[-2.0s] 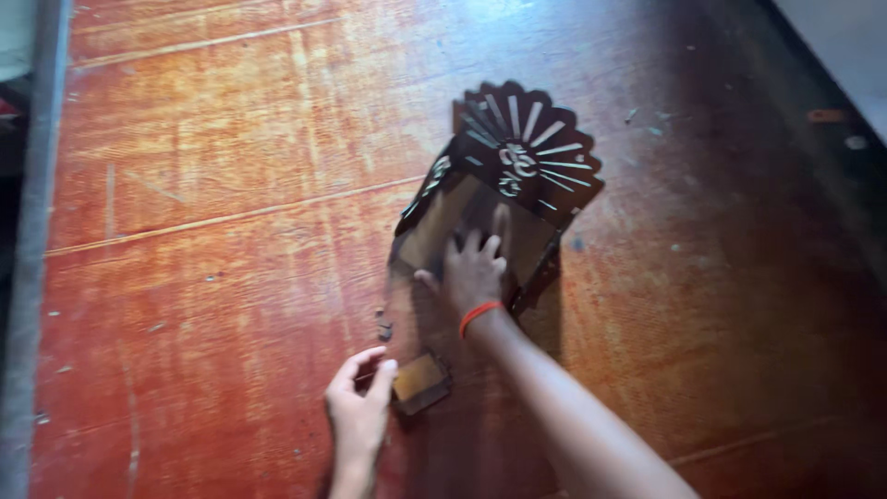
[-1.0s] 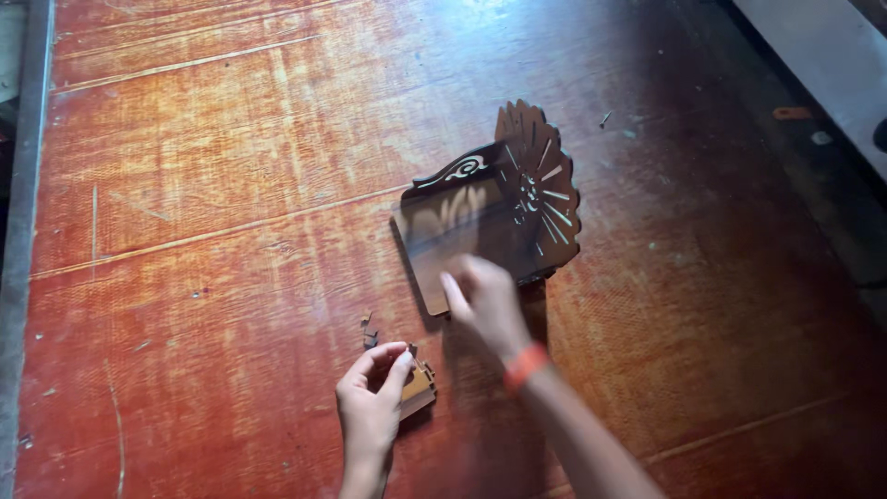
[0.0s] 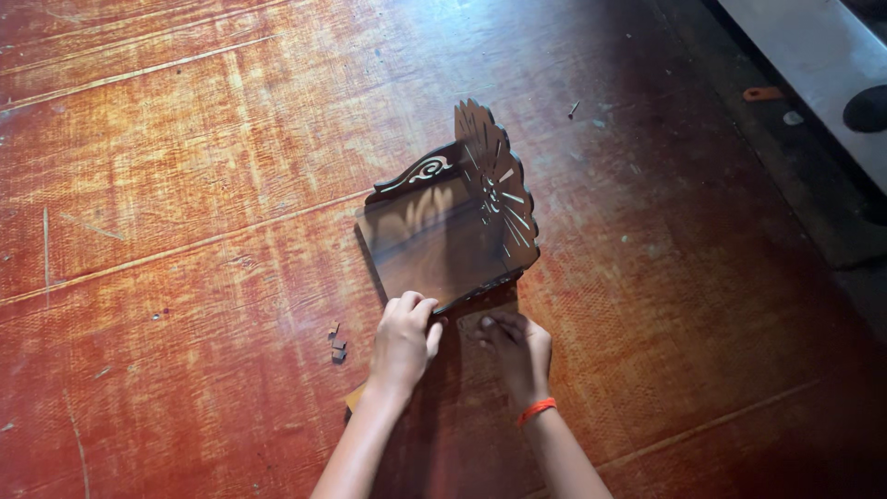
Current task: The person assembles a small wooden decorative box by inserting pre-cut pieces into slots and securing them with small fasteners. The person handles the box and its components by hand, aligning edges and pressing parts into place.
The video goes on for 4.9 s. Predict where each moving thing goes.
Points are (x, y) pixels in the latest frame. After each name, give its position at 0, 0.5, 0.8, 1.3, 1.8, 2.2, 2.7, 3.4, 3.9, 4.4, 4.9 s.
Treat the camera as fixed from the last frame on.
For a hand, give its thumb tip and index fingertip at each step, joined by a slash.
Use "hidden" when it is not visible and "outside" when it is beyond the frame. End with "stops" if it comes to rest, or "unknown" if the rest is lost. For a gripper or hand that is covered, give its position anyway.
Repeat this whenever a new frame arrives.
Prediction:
small dark wooden locking clip: (489, 322) hidden hidden hidden hidden hidden hidden hidden hidden hidden (501, 296)
left hand: (439, 321)/(434, 303) (472, 349)/(468, 321) (458, 354)/(445, 304) (461, 348)/(445, 307) (464, 350)/(448, 305) (463, 354)/(448, 307) (484, 325)/(448, 303) (489, 312)/(444, 274) (488, 314)/(445, 275) (488, 309)/(448, 277) (481, 316)/(448, 277)
right hand: (488, 320)/(488, 317) (522, 312)/(516, 304) (520, 315)/(511, 309) (521, 306)/(513, 298) (517, 300)/(509, 295) (523, 289)/(515, 278) (521, 292)/(513, 287) (515, 294)/(508, 290) (505, 298)/(499, 299) (496, 301)/(496, 303) (501, 303)/(498, 293)

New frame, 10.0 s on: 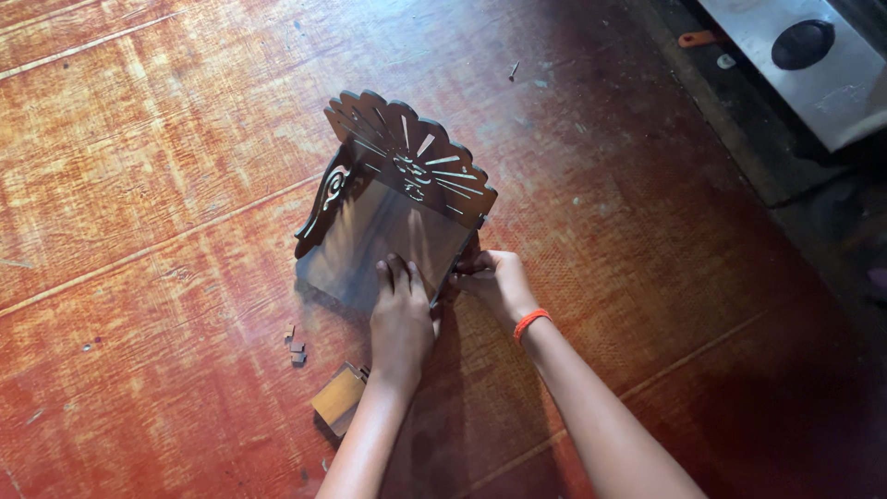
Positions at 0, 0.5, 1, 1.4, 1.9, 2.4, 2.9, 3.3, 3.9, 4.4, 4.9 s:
dark wooden shrine with fan-shaped back: (395, 208) (395, 208) (373, 186) (354, 174) (335, 166) (341, 158) (341, 161) (348, 168) (361, 190) (386, 227) (386, 227)
small dark wooden locking clip: hidden hidden hidden hidden hidden (365, 226) (368, 228) (388, 261) (413, 300) (429, 326) (436, 326)
left hand: (437, 311)/(407, 263) (432, 302)/(424, 277) (412, 284)/(401, 275) (371, 254)/(360, 234) (321, 251)/(331, 214) (352, 244)/(365, 222) (349, 250)/(364, 225) (355, 218)/(348, 211) (387, 289)/(403, 275) (423, 335)/(419, 329) (427, 338)/(411, 316)
right hand: (456, 281)/(459, 272) (469, 272)/(469, 260) (463, 265)/(454, 245) (411, 250)/(411, 227) (370, 236)/(376, 216) (382, 238)/(383, 215) (381, 243)/(380, 220) (383, 246)/(384, 226) (417, 284)/(422, 258) (455, 323)/(446, 312) (449, 326)/(443, 316)

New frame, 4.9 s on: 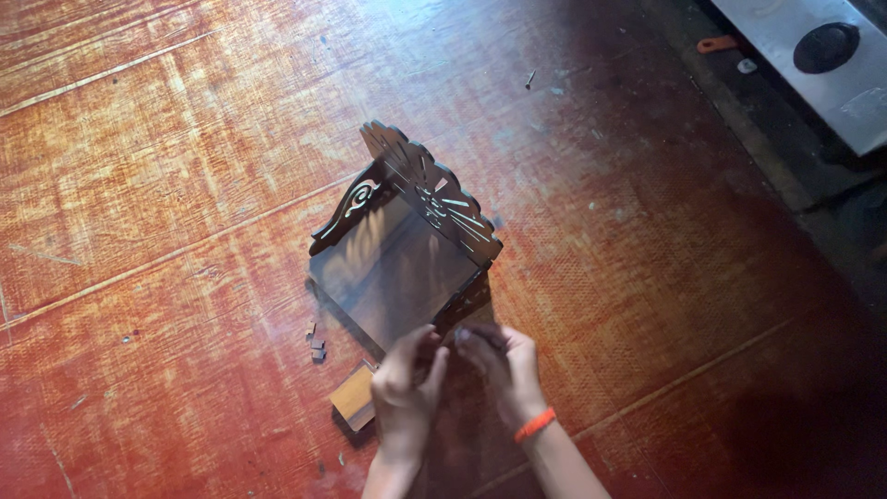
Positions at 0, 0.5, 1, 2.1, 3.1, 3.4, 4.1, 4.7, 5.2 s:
dark wooden shrine with fan-shaped back: (405, 241) (408, 239) (404, 233) (404, 231) (423, 223) (413, 216) (402, 209) (412, 207) (416, 207)
small light-brown wooden box: (355, 398) (355, 398) (355, 398) (355, 398) (355, 398) (355, 398) (355, 398) (355, 398) (366, 426)
small dark wooden locking clip: (452, 337) (455, 316) (450, 312) (448, 315) hidden hidden hidden hidden hidden
left hand: (442, 349)/(427, 327) (436, 337)/(429, 312) (437, 325)/(426, 304) (435, 323)/(427, 303) (445, 330)/(434, 304) (432, 348)/(418, 306) (306, 275)/(330, 242) (395, 327)/(354, 286) (380, 422)/(344, 385)
right hand: (465, 337)/(459, 327) (458, 320)/(457, 308) (454, 318)/(454, 307) (457, 311)/(456, 305) (500, 300)/(509, 272) (474, 291)/(495, 256) (512, 226)/(512, 207) (489, 227)/(501, 205) (473, 184)/(486, 181)

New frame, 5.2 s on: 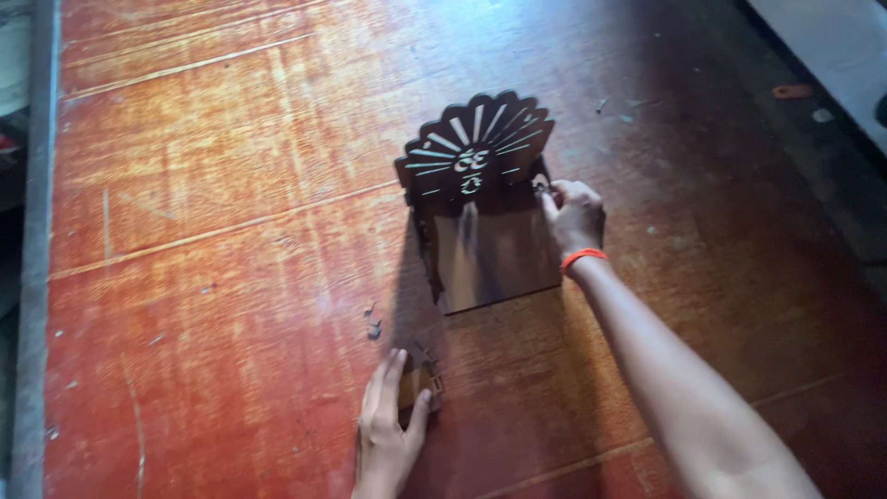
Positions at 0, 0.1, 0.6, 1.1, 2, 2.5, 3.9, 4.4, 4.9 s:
small light-brown wooden box: (419, 384) (416, 381) (413, 380) (419, 379) (461, 356) (476, 323) (485, 249) stops
bunch of tiny wooden fasteners: (373, 324) (373, 324) (373, 324) (373, 324) (373, 324) (373, 324) (372, 330) (382, 309) (392, 286)
left hand: (423, 392)/(397, 350) (422, 397)/(391, 354) (432, 412)/(395, 348) (427, 401)/(391, 348) (479, 356)/(443, 311) (496, 321)/(468, 279) (386, 338)/(381, 310) (375, 340)/(370, 327) (411, 283)/(410, 277)
right hand: (538, 188)/(549, 187) (541, 183)/(552, 190) (536, 180)/(550, 193) (428, 388)/(441, 351) (461, 401)/(477, 317) (479, 368)/(504, 270) (515, 367)/(550, 329) (514, 366)/(546, 333) (517, 365)/(546, 338)

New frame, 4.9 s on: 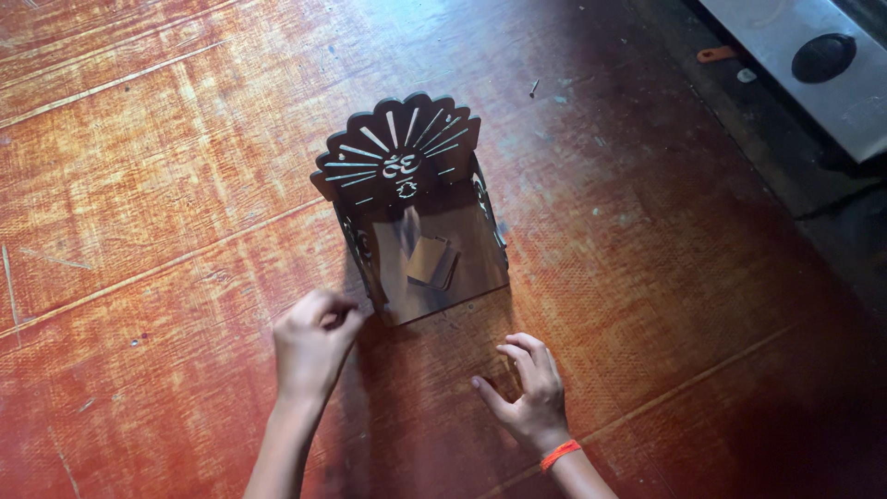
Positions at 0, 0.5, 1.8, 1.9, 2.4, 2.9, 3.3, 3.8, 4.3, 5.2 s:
dark wooden shrine with fan-shaped back: (414, 211) (414, 211) (394, 234) (394, 253) (405, 297) (401, 293) (395, 291) (400, 291) (407, 293) (412, 298)
small light-brown wooden box: (432, 262) (432, 262) (441, 268) (444, 286) (422, 307) (403, 291) (397, 291) (399, 292) (403, 297) (408, 301)
left hand: (353, 314)/(352, 307) (366, 231)/(369, 215) (361, 289)/(355, 284) (362, 314)/(360, 315) (360, 354)/(359, 350) (362, 319)/(361, 300) (355, 320)/(359, 312) (357, 321)/(361, 310) (363, 326)/(366, 308) (360, 324)/(363, 325)
right hand: (476, 379)/(502, 348) (476, 382)/(501, 349) (435, 287)/(454, 243) (439, 305)/(457, 257) (422, 329)/(430, 280) (400, 319)/(407, 269) (397, 309)/(403, 264) (394, 295)/(398, 264) (392, 296)/(398, 265) (400, 302)/(413, 272)

